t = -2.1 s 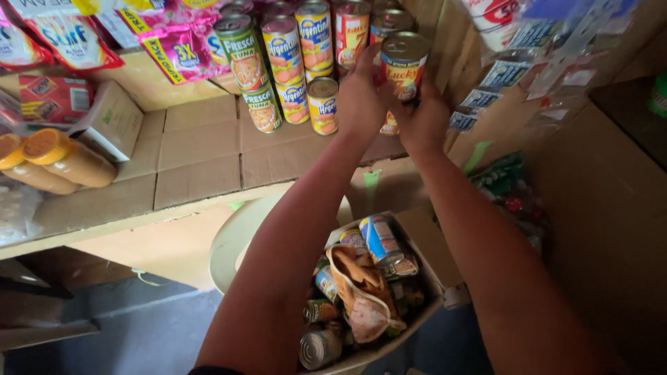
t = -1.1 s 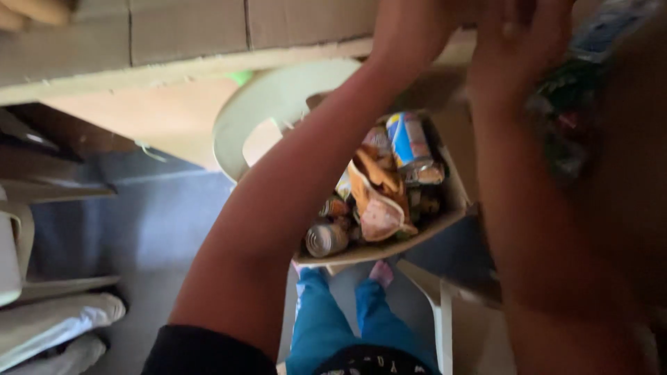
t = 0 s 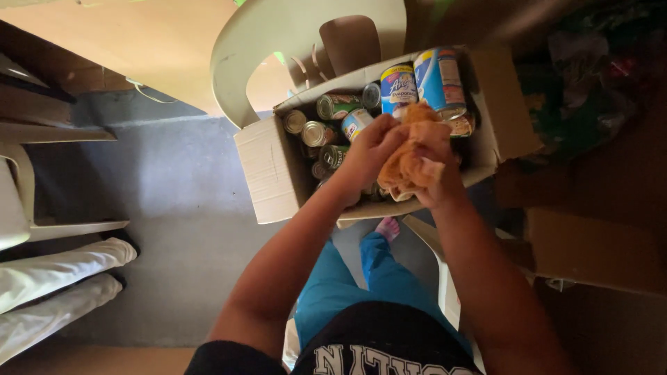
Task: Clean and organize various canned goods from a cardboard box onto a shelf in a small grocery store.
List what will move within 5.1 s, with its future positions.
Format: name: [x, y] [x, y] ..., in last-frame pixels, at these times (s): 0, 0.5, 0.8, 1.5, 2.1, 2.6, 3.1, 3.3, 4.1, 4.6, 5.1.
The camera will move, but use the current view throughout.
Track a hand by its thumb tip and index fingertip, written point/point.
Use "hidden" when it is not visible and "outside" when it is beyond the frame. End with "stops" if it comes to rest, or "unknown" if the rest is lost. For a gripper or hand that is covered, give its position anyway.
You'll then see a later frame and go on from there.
orange cleaning cloth: [413, 154] [393, 189] [391, 183] [321, 173] [296, 180] [338, 131] [353, 119] [365, 136] [316, 130] [302, 31] [340, 23]
green Fresca tuna can: [335, 156] [335, 156] [341, 157] [316, 167] [264, 188] [244, 195] [227, 271] [224, 227] [198, 34] outside hidden
left hand: [398, 133]/[401, 134] [352, 181]/[321, 165] [347, 162]/[313, 155] [338, 178]/[344, 154] [304, 198]/[297, 137] [290, 214]/[285, 142] [306, 218]/[276, 201] [309, 208]/[278, 164] [290, 76]/[241, 13] outside outside
right hand: [415, 159]/[423, 123] [377, 207]/[370, 181] [377, 204]/[371, 176] [310, 189]/[322, 147] [288, 217]/[277, 192] [309, 154]/[312, 114] [342, 113]/[348, 112] [343, 121]/[352, 126] [300, 140]/[321, 64] [293, 51]/outside [324, 51]/outside

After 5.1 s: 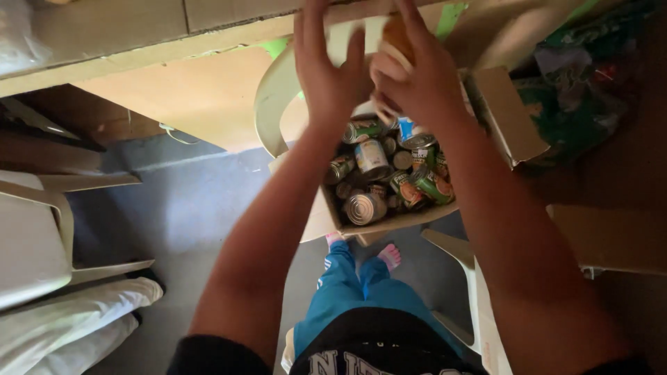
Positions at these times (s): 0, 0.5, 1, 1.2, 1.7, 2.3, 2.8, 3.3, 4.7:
orange cleaning cloth: [392, 57] [457, 179] [462, 183] [447, 178] [428, 116] [461, 138] [426, 153] [393, 173] [393, 173]
green Fresca tuna can: [432, 185] [429, 184] [440, 182] [439, 176] [413, 186] [408, 203] [429, 197] [323, 113] outside
left hand: [363, 29]/[347, 23] [431, 203]/[416, 173] [446, 194]/[430, 170] [425, 161]/[425, 148] [402, 164]/[413, 160] [397, 180]/[409, 163] [425, 183]/[396, 146] [364, 108]/[324, 60] outside
right hand: [377, 80]/[402, 4] [449, 178]/[461, 156] [459, 172]/[468, 162] [431, 184]/[445, 159] [414, 141]/[420, 111] [465, 139]/[444, 132] [411, 150]/[410, 138] [394, 128]/[419, 100] outside

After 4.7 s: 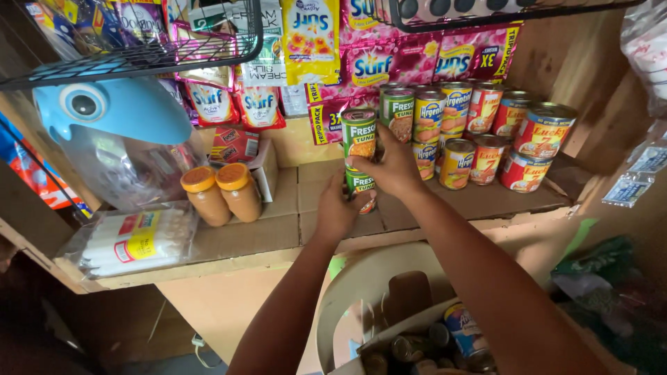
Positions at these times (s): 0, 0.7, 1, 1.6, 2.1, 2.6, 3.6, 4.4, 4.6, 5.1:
green Fresca tuna can: [361, 186] [377, 161] [384, 153] [385, 154] [410, 178] stops
green Fresca tuna can: [359, 138] [372, 121] [379, 114] [377, 117] hidden hidden hidden hidden hidden hidden
green Fresca tuna can: [420, 356] [420, 356] [420, 356] [420, 356] [420, 356] [420, 356] [417, 348] outside outside outside
left hand: [374, 194]/[350, 169] [378, 167]/[361, 151] [385, 161]/[367, 145] [385, 164]/[364, 145] [426, 228]/[428, 218] outside [415, 350]/[386, 340] outside outside [466, 370]/[493, 366]
right hand: [350, 161]/[365, 122] [384, 191]/[385, 177] [382, 196]/[384, 176] [386, 193]/[390, 176] [439, 241]/[436, 234] outside outside outside [505, 368]/[486, 362] outside/[502, 369]

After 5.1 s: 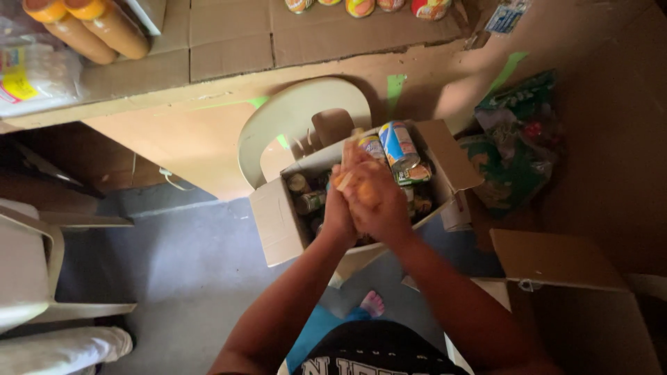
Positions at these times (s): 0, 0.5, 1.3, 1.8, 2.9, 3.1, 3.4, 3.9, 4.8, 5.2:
orange cleaning cloth: [357, 179] [343, 172] [365, 190] [341, 199] [341, 199] [351, 195] [357, 201] [331, 183] [397, 168] [373, 176]
green Fresca tuna can: [374, 206] [383, 199] [346, 196] [284, 123] hidden hidden hidden [269, 38] stops
green Fresca tuna can: [311, 202] [311, 202] [311, 202] hidden hidden hidden hidden hidden [350, 188] [374, 204]
left hand: [337, 172]/[365, 168] [399, 211]/[375, 178] [363, 204]/[359, 181] [305, 142]/[297, 115] [306, 165]/[303, 149] [313, 212]/[313, 196] [309, 209]/[309, 198] [330, 206]/[329, 195] [364, 204]/[358, 178] [381, 215]/[361, 182]
right hand: [349, 187]/[355, 167] [387, 176]/[358, 175] [368, 186]/[367, 178] [324, 159]/[331, 127] [322, 150]/[325, 138] [336, 211]/[341, 187] [355, 223]/[349, 197] [318, 200]/[330, 173] [405, 156]/[391, 150] [375, 174]/[368, 171]

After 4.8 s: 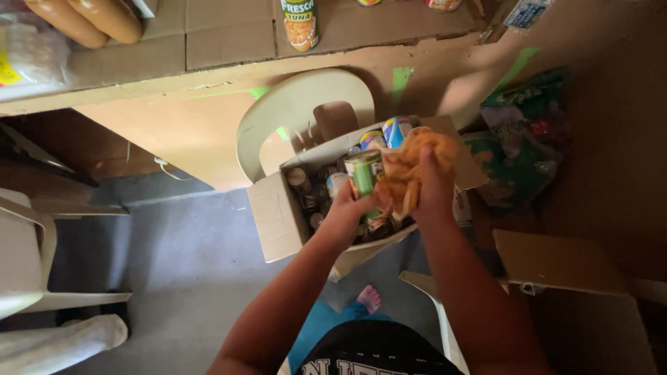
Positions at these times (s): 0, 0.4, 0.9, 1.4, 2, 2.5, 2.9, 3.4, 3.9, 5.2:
orange cleaning cloth: [417, 165] [391, 172] [379, 181] [367, 196] [355, 179] [355, 179] [355, 179] [355, 179] [353, 190] [357, 220]
green Fresca tuna can: [300, 23] [300, 23] [300, 23] [300, 23] [300, 23] outside [298, 0] [293, 20] stops
green Fresca tuna can: [366, 183] [392, 202] [350, 174] [331, 164] [330, 0] outside outside outside stops
left hand: [382, 201]/[375, 173] [398, 213]/[381, 179] [349, 169]/[353, 167] [318, 145]/[326, 125] [285, 24]/outside [310, 21]/outside [313, 21]/outside [303, 51]/[268, 17] [355, 210]/[352, 183] [307, 189]/[303, 182]
right hand: [427, 152]/[411, 145] [393, 170]/[385, 166] [382, 190]/[383, 177] [371, 166]/[382, 148] [314, 48]/[333, 12] outside outside [334, 65]/[341, 46] [352, 211]/[358, 185] [346, 235]/[348, 225]

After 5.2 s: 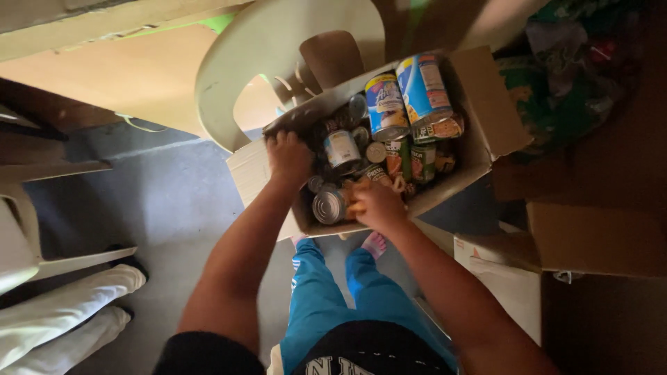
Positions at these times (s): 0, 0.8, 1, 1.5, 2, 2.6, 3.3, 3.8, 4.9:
orange cleaning cloth: [367, 195] [406, 159] [378, 197] [392, 195] [381, 170] [345, 150] [326, 192] stops
green Fresca tuna can: hidden [359, 219] [341, 187] [338, 257] [322, 231] [292, 199] outside outside outside
left hand: [305, 158]/[298, 148] [370, 221]/[377, 200] [340, 170]/[368, 165] [302, 275]/[306, 186] [366, 251]/[314, 196] [277, 176]/[284, 146] [284, 33]/outside outside outside
right hand: [355, 213]/[357, 200] [393, 167]/[402, 144] [385, 200]/[394, 161] [376, 222]/[370, 186] [373, 165]/[370, 155] [333, 148]/[341, 126] [292, 74]/outside outside outside

